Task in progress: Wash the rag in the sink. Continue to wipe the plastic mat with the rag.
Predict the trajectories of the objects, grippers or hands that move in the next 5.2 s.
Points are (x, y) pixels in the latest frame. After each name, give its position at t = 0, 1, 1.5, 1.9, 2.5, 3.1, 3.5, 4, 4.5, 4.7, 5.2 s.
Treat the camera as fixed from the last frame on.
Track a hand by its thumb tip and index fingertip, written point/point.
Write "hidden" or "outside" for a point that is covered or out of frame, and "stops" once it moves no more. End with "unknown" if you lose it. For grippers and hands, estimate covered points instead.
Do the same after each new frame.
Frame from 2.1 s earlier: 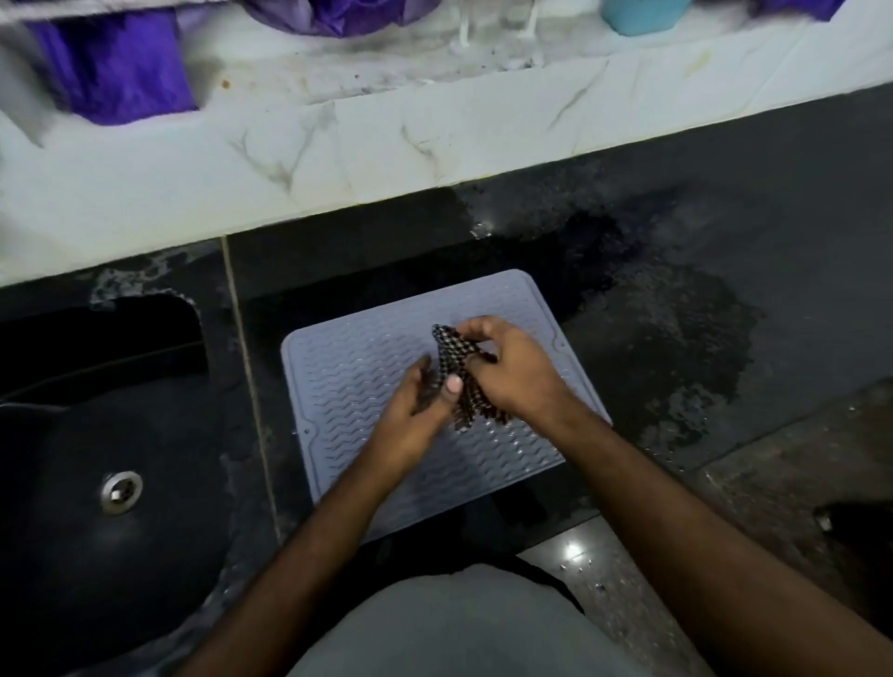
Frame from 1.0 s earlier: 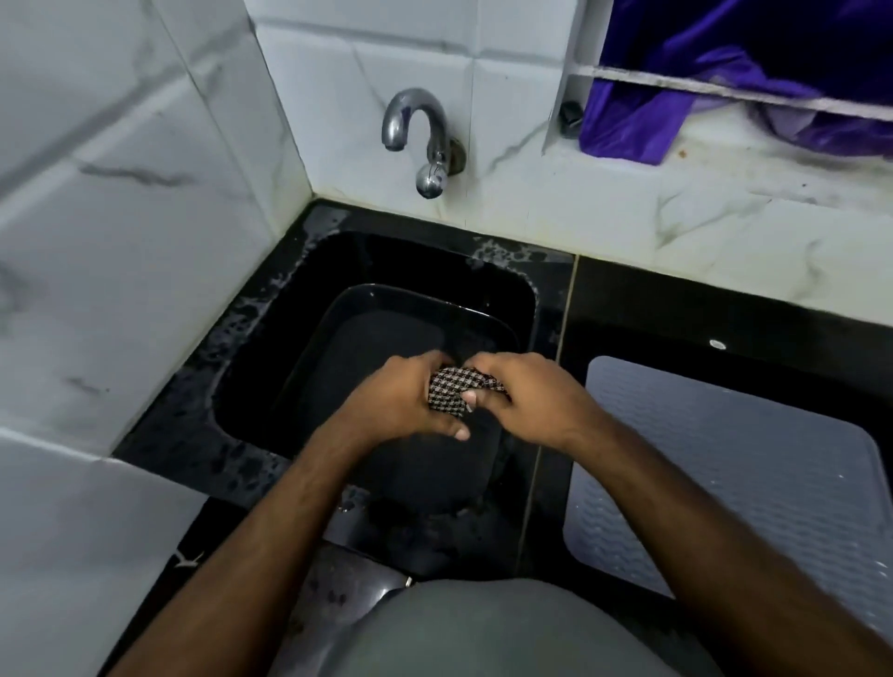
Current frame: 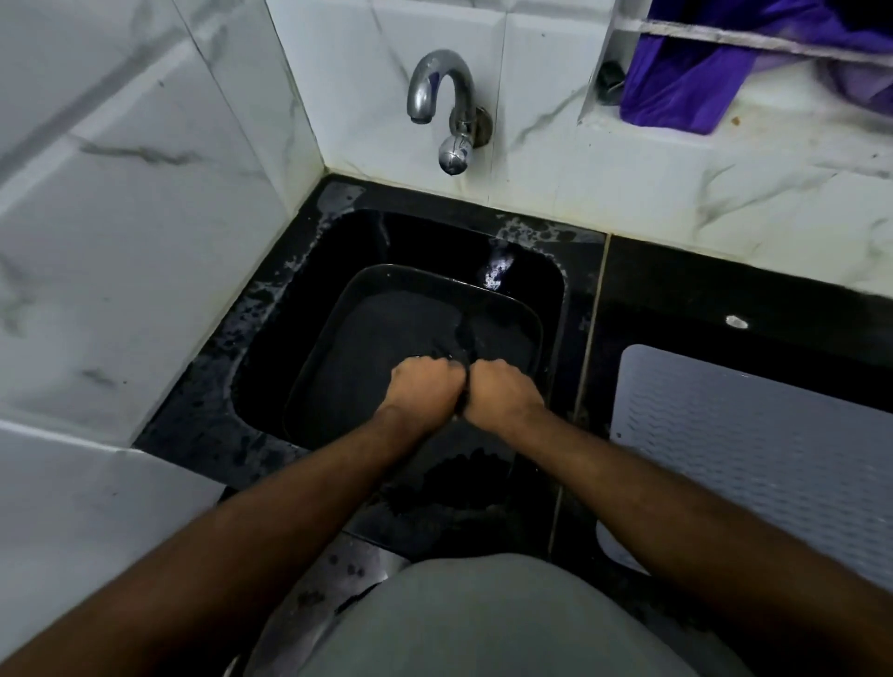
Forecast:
black and white checkered rag: (465, 389) (476, 383) (466, 367) (458, 375) (478, 377) (646, 394) (781, 469) (771, 464) (785, 496) (793, 488) (720, 487)
left hand: (449, 382)/(448, 377) (491, 420)/(481, 423) (460, 366)/(448, 340) (436, 365)/(447, 353) (462, 402)/(475, 366) (615, 382)/(633, 367) (778, 423)/(765, 441) (753, 425)/(755, 443) (738, 381)/(713, 370) (789, 440)/(768, 455) (690, 426)/(687, 420)
right hand: (459, 404)/(472, 397) (497, 402)/(475, 326) (452, 382)/(480, 368) (441, 409)/(456, 411) (456, 399)/(486, 370) (652, 406)/(683, 410) (815, 485)/(804, 479) (779, 483)/(807, 437) (833, 449)/(845, 442) (816, 408)/(810, 410) (739, 473)/(722, 449)

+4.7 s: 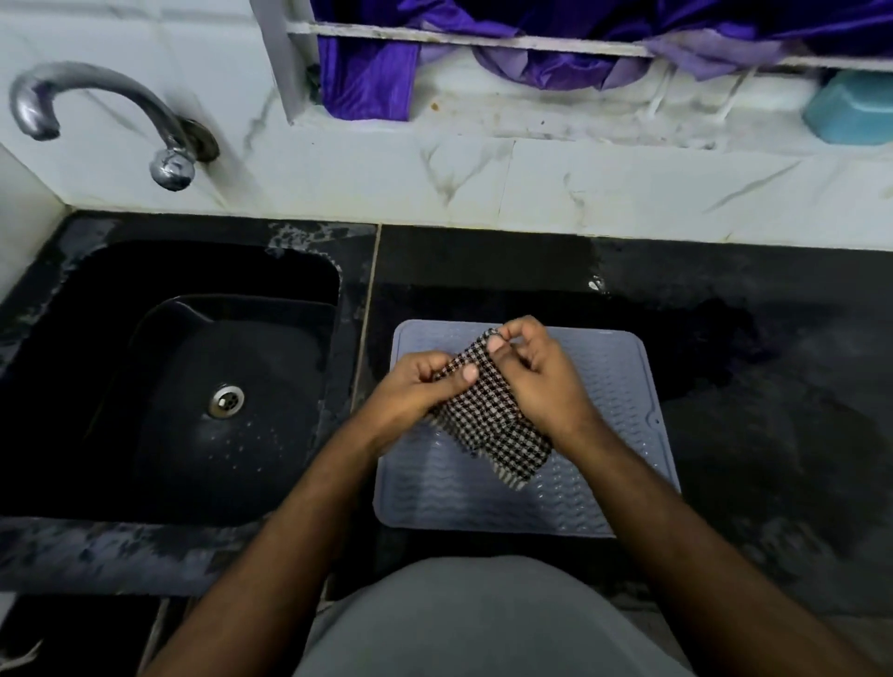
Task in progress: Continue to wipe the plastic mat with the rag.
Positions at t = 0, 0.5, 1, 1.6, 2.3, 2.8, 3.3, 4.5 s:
black and white checkered rag: (488, 410) (443, 428) (439, 424) (440, 423) (442, 426) (438, 417) (482, 368) (422, 391)
left hand: (474, 370)/(474, 388) (403, 382)/(412, 376) (405, 388)/(401, 383) (399, 397)/(407, 393) (397, 413)/(405, 398) (399, 409)/(403, 386) (402, 413)/(405, 393) (405, 439)/(400, 412)
right hand: (485, 338)/(489, 341) (449, 411)/(444, 394) (446, 409)/(459, 385) (420, 432)/(419, 393) (413, 458)/(414, 399) (456, 446)/(439, 424) (524, 335)/(484, 349) (454, 412)/(403, 396)

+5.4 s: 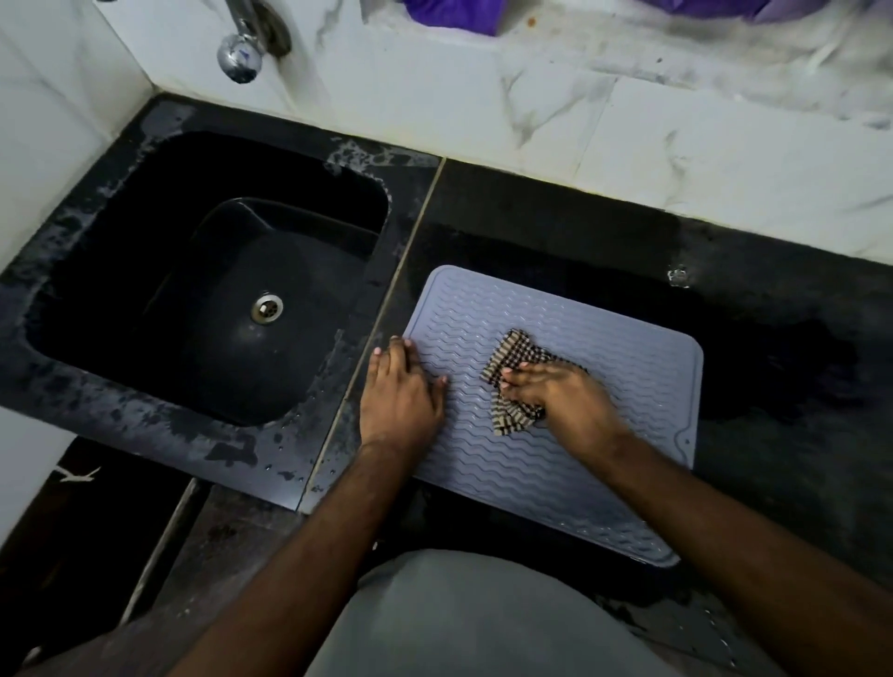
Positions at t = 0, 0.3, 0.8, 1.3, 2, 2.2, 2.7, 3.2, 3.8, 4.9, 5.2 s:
black and white checkered rag: (522, 380) (530, 376) (587, 397) (657, 423) (677, 463) (663, 432) (449, 339) (449, 369) (520, 397) (633, 443) (668, 461)
left hand: (444, 373)/(404, 337) (521, 396)/(485, 333) (570, 408)/(534, 339) (583, 421)/(527, 342) (587, 422)/(536, 345) (561, 398)/(522, 347) (395, 381)/(395, 379) (395, 370)/(390, 374) (490, 398)/(486, 354) (624, 492)/(590, 392) (632, 494)/(589, 387)
right hand: (549, 403)/(502, 387) (527, 409)/(507, 398) (580, 421)/(563, 406) (659, 448)/(642, 429) (689, 468)/(682, 453) (672, 436)/(663, 431) (461, 365)/(441, 326) (448, 404)/(417, 382) (522, 427)/(492, 411) (646, 452)/(612, 432) (690, 472)/(664, 444)

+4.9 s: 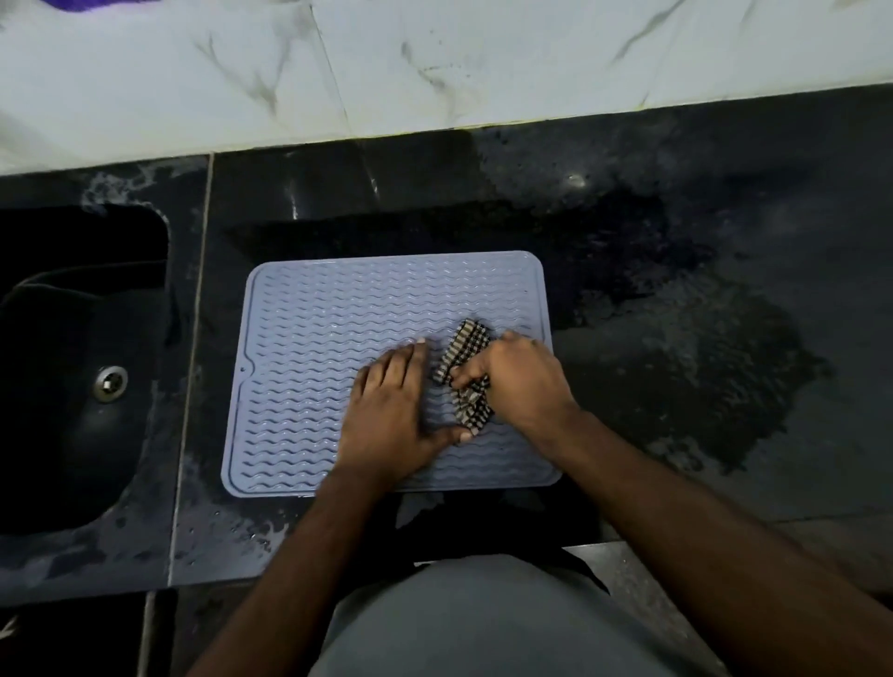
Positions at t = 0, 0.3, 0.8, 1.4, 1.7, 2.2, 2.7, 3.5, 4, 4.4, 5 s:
black and white checkered rag: (472, 374) (510, 377) (495, 379) (274, 409) (274, 396) (283, 380) (282, 374) (308, 378) (343, 374) (400, 372) (424, 377)
left hand: (475, 425)/(421, 340) (483, 423)/(422, 336) (428, 414)/(389, 351) (224, 418)/(226, 405) (242, 421)/(242, 405) (224, 428)/(236, 407) (225, 430)/(224, 407) (221, 424)/(230, 393) (296, 415)/(279, 363) (300, 411)/(284, 373) (416, 436)/(360, 344)
right hand: (487, 377)/(449, 372) (530, 379)/(503, 362) (495, 376)/(483, 367) (281, 384)/(285, 350) (277, 434)/(263, 393) (263, 433)/(247, 392) (243, 426)/(236, 400) (337, 393)/(263, 395) (367, 393)/(299, 392) (420, 393)/(355, 389) (422, 415)/(382, 398)

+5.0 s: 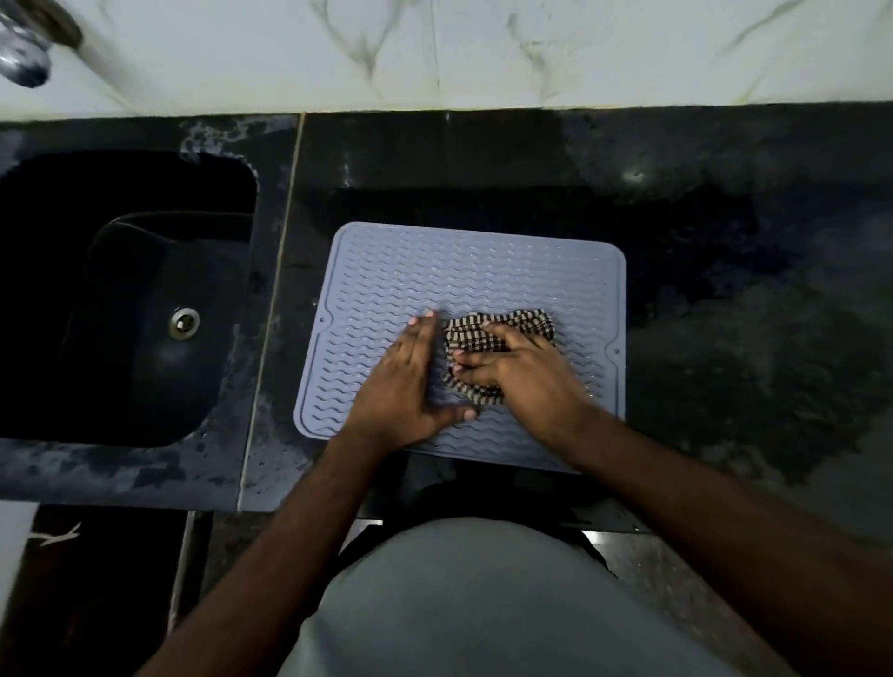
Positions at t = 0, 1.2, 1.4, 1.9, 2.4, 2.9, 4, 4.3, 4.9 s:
black and white checkered rag: (493, 352) (558, 407) (516, 392) (298, 345) (338, 366) (353, 402) (422, 411) (416, 407) (487, 408)
left hand: (479, 407)/(433, 313) (505, 389)/(460, 321) (459, 375)/(440, 328) (302, 382)/(295, 389) (288, 384)/(295, 385) (299, 384)/(297, 385) (297, 385)/(294, 385) (349, 382)/(343, 369) (385, 386)/(370, 353)
right hand: (487, 388)/(450, 367) (587, 423)/(552, 374) (532, 409)/(510, 354) (336, 372)/(294, 317) (341, 415)/(304, 367) (393, 430)/(335, 422) (449, 435)/(400, 431) (427, 445)/(394, 427) (500, 436)/(469, 429)

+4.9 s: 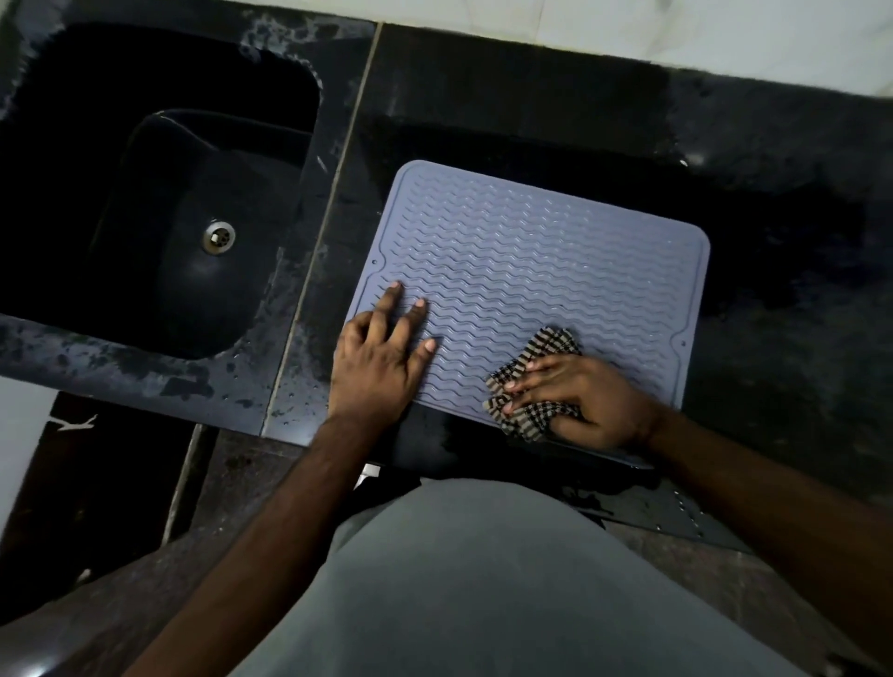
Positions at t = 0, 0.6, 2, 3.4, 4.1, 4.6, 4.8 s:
black and white checkered rag: (533, 382) (559, 384) (676, 358) (629, 397) (619, 378) (597, 367) (519, 331)
left hand: (429, 341)/(416, 303) (532, 357)/(535, 314) (617, 356)/(642, 308) (644, 286)/(651, 342) (626, 349)/(612, 362) (576, 286)/(569, 320) (445, 265)/(457, 254)
right hand: (543, 414)/(509, 400) (552, 402)/(543, 407) (680, 353)/(677, 346) (704, 388)/(656, 369) (602, 396)/(660, 380) (601, 357)/(604, 364) (521, 321)/(545, 310)

